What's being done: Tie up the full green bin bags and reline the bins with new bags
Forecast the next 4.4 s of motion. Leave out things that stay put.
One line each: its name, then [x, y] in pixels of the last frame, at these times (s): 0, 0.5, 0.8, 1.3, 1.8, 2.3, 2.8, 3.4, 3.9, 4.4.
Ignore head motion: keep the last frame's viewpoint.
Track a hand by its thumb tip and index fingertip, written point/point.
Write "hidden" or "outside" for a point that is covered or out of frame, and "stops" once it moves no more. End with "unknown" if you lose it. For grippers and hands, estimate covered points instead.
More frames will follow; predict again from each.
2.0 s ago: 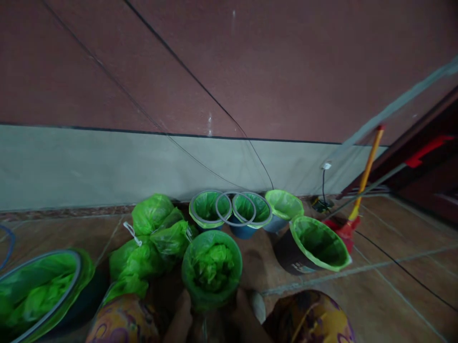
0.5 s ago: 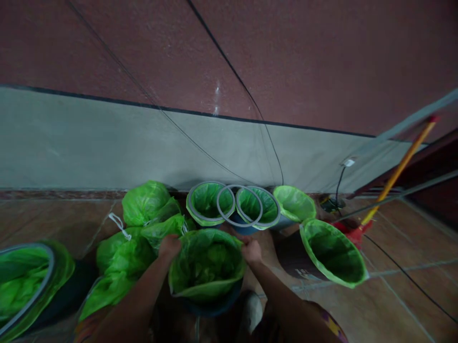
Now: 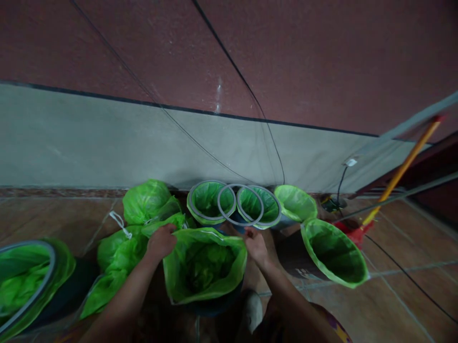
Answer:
full green drawstring bin bag: [205, 266] [205, 264] [206, 265] [204, 265] [205, 266] [207, 268] [205, 267] [235, 281] [216, 280] [211, 270]
left hand: [170, 237]/[177, 229] [177, 234]/[182, 234] [171, 232]/[176, 229] [206, 234]/[208, 219] [212, 230]/[214, 233] [199, 235]/[195, 220] [177, 296]/[179, 308] [198, 261]/[191, 261] [216, 222]/[214, 219] [226, 251]/[229, 245]
right hand: [244, 235]/[242, 230] [240, 239]/[236, 239] [248, 236]/[243, 235] [231, 237]/[229, 227] [233, 233]/[229, 233] [235, 228]/[232, 227] [232, 228]/[229, 230] [244, 221]/[239, 225] [207, 258]/[208, 253] [221, 226]/[221, 230]

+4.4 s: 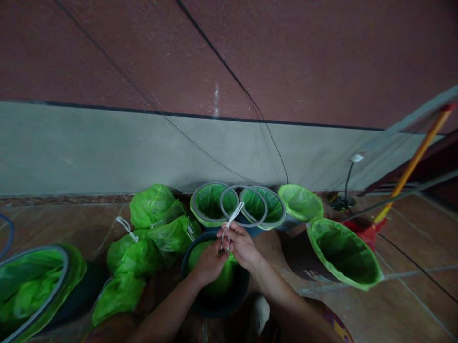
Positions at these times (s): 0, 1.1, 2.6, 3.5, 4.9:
left hand: [229, 252]/[233, 246] [217, 231]/[219, 237] [225, 240]/[225, 253] [220, 246]/[226, 245] [209, 246]/[208, 254]
right hand: [223, 227]/[224, 231] [236, 249]/[231, 248] [229, 245]/[230, 255] [224, 251]/[219, 253] unknown

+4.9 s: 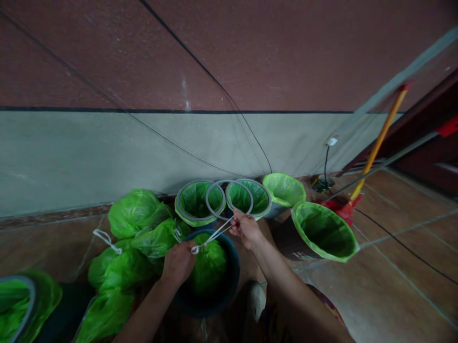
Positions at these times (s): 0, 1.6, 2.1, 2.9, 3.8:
left hand: [195, 247]/[195, 256] [200, 253]/[199, 265] [200, 248]/[197, 257] [206, 242]/[207, 246] [199, 245]/[204, 242]

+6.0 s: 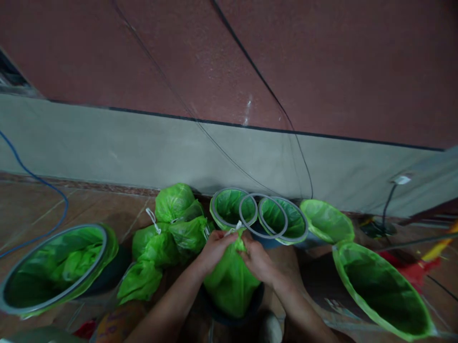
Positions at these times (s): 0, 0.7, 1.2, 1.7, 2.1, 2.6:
full green drawstring bin bag: [232, 274] [180, 193] [163, 217] [124, 215] stops
empty green bin bag: hidden hidden hidden [102, 265] [113, 275] [107, 271]
left hand: [238, 236]/[237, 244] [121, 207]/[122, 205] [104, 206]/[100, 205] [76, 212]/[68, 211] [46, 227]/[39, 223] [117, 273]/[115, 270]
right hand: [239, 253]/[232, 245] [177, 182]/[177, 176] [181, 217]/[182, 209] [162, 242]/[160, 234] [158, 280]/[160, 269] [151, 280]/[151, 283]

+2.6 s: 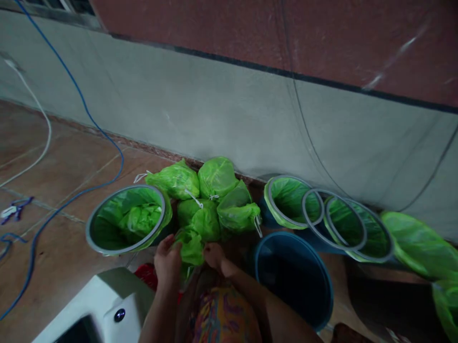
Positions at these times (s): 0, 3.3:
right hand: [200, 250]/[202, 253] [242, 297]/[240, 280]

